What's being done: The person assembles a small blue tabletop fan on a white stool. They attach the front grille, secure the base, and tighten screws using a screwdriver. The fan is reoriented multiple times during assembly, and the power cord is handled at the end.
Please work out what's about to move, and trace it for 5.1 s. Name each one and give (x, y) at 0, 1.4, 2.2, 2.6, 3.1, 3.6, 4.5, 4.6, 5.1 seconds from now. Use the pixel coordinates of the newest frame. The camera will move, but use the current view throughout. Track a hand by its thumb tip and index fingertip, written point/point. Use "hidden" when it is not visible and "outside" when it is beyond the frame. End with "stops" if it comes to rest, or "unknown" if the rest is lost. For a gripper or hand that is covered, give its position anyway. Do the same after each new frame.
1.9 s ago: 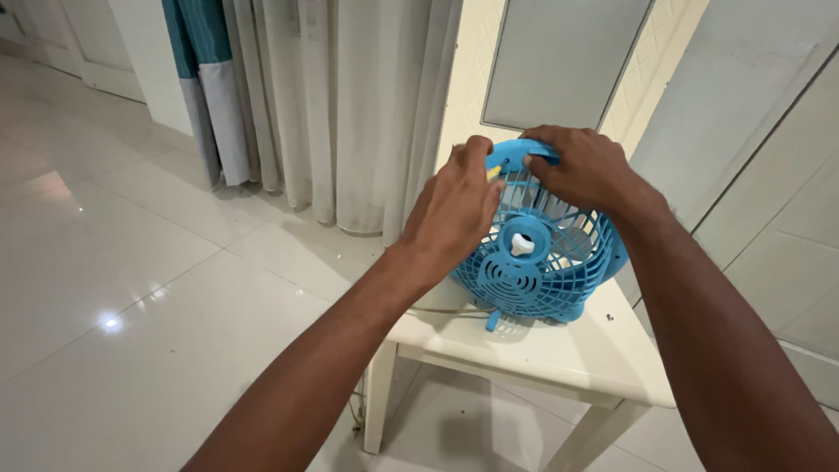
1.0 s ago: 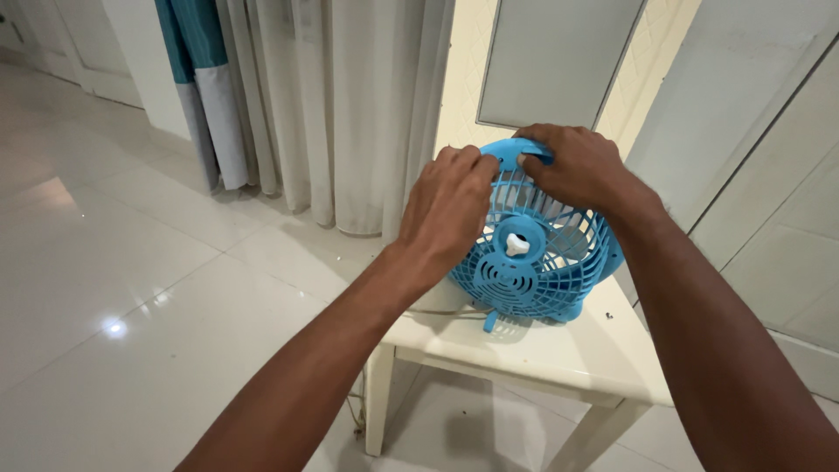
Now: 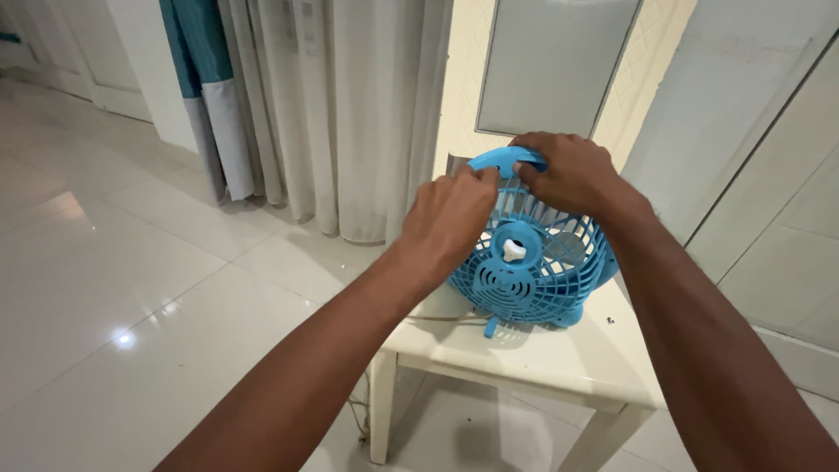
left hand: (470, 198)/(476, 183) (480, 179)/(475, 174) (484, 185)/(477, 177) (474, 202)/(482, 186) (485, 181)/(484, 171) (482, 184)/(487, 182) (477, 206)/(480, 189) (477, 200)/(483, 188) (482, 207)/(480, 209)

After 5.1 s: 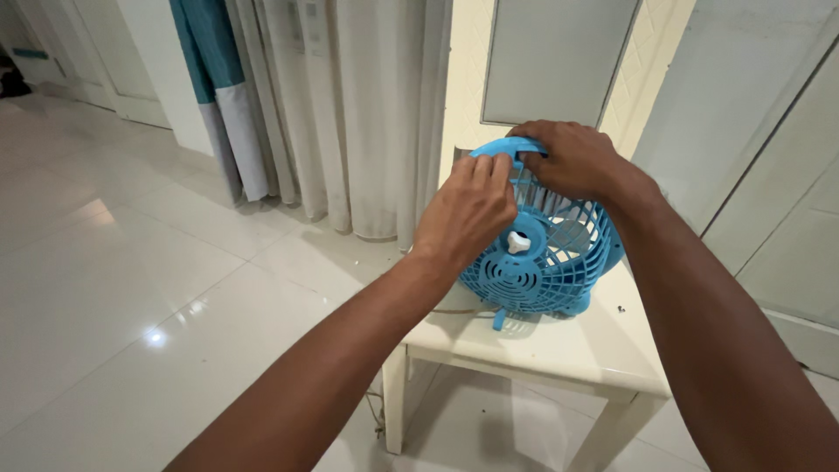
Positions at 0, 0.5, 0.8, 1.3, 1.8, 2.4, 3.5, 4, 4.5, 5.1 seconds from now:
blue tabletop fan: (531, 229) (531, 228) (527, 230) (532, 218) (532, 218) (536, 219) (539, 221) (536, 214) (536, 207) (536, 207)
yellow and red screwdriver: hidden hidden (422, 225) (436, 248) (425, 246) (446, 270) (455, 294) (440, 277) hidden hidden
small metal screw: (621, 308) (621, 308) (621, 308) (621, 308) (621, 308) (631, 314) hidden (620, 305) (597, 298) (558, 288)
left hand: (481, 195)/(479, 197) (444, 211)/(449, 198) (430, 230)/(423, 221) (441, 253)/(440, 247) (434, 252)/(432, 253) (478, 284)/(454, 244) (477, 287)/(456, 260) (455, 265)/(440, 257) (445, 263)/(436, 242) (489, 299)/(501, 266)
right hand: (520, 159)/(514, 137) (526, 159)/(519, 131) (532, 158)/(528, 133) (659, 266)/(658, 250) (652, 308)/(649, 301) (630, 310)/(629, 308) (637, 310)/(648, 311) (642, 296)/(641, 286) (656, 290)/(661, 284) (591, 275)/(590, 270)

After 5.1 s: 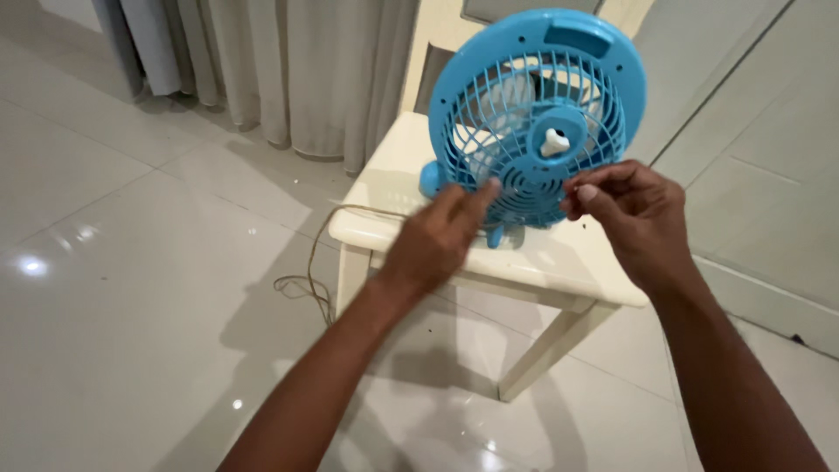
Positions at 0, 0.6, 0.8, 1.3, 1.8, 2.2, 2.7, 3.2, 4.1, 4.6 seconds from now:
yellow and red screwdriver: hidden hidden hidden hidden hidden hidden hidden (431, 173) (429, 148) (425, 110)
small metal screw: (572, 191) (528, 205) (523, 209) (512, 200) hidden hidden hidden hidden hidden hidden
left hand: (475, 214)/(497, 176) (487, 259)/(508, 207) (483, 255)/(501, 207) (478, 263)/(497, 196) (473, 247)/(474, 185) (416, 175)/(422, 130) (422, 142)/(430, 115) (430, 119)/(437, 101) (427, 111)/(441, 122) (429, 109)/(427, 99)
right hand: (585, 190)/(584, 185) (542, 202)/(535, 197) (538, 203)/(527, 200) (516, 202)/(507, 204) (513, 188)/(496, 190) (482, 59)/(483, 26) (480, 68)/(495, 35) (468, 67)/(485, 32) (461, 67)/(475, 31) (463, 69)/(478, 33)

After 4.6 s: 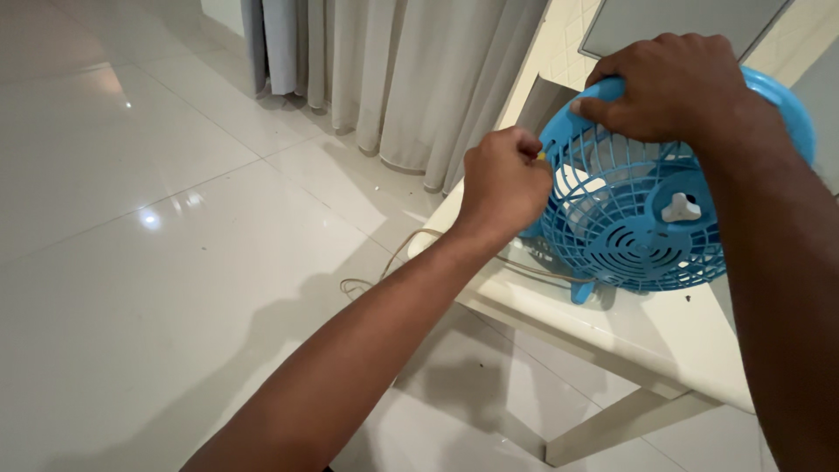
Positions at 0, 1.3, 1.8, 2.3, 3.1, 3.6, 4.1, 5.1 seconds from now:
left hand: (545, 158)/(544, 145) (539, 193)/(550, 149) (537, 194)/(556, 138) (541, 191)/(544, 134) (540, 201)/(549, 178) (569, 184)/(549, 175) (556, 189)/(541, 181) (537, 201)/(548, 184)

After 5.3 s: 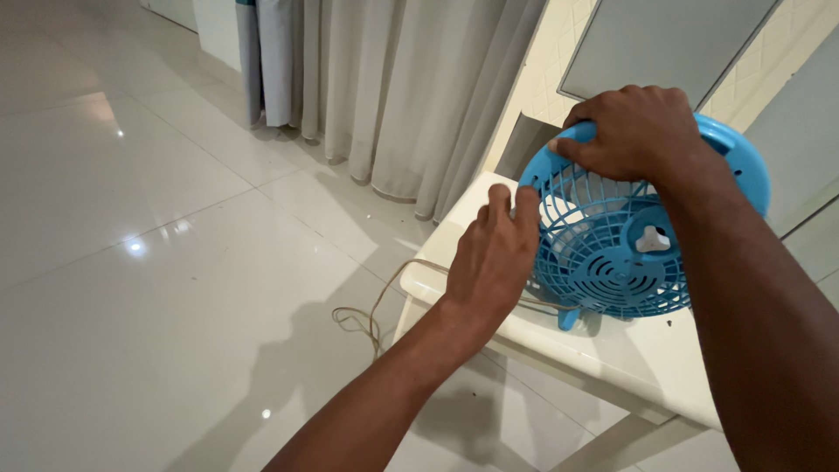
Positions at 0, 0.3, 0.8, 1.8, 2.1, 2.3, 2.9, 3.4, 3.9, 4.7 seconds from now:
left hand: (515, 225)/(521, 200) (521, 229)/(533, 206) (530, 206)/(518, 201) (521, 238)/(525, 210) (519, 196)/(515, 198) (513, 227)/(515, 201) (518, 203)/(516, 195) (520, 230)/(521, 212) (518, 234)/(526, 228) (518, 225)/(525, 221)

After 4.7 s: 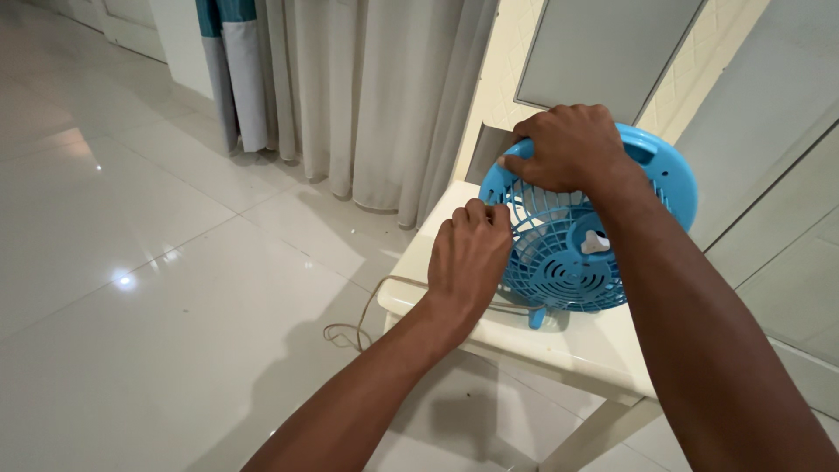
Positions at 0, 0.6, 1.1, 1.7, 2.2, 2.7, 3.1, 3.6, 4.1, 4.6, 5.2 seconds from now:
blue tabletop fan: (583, 219) (592, 226) (597, 228) (587, 228) (567, 219) (560, 223) (568, 220) (551, 216) (537, 209) stops
yellow and red screwdriver: hidden (480, 223) (504, 266) (511, 289) (492, 269) (482, 274) (504, 272) (470, 243) (465, 243) (467, 237) (462, 235)
white plastic dome cap: hidden hidden hidden hidden (650, 276) (650, 276) (650, 276) (650, 276) (622, 268) (616, 265) (628, 281)
left hand: (481, 231)/(486, 227) (483, 248)/(476, 235) (535, 283)/(501, 240) (529, 287)/(495, 238) (516, 268)/(466, 231) (512, 273)/(471, 243) (540, 280)/(494, 238) (501, 241)/(481, 235) (491, 236)/(485, 240) (489, 232)/(487, 242) (483, 230)/(476, 251)
right hand: (504, 169)/(523, 142) (521, 135)/(528, 121) (689, 219)/(722, 190) (629, 299)/(671, 262) (584, 297)/(640, 269) (572, 319)/(598, 282) (571, 322)/(588, 298) (549, 341)/(558, 311) (619, 263)/(634, 252) (596, 274)/(613, 255) (588, 296)/(608, 255)

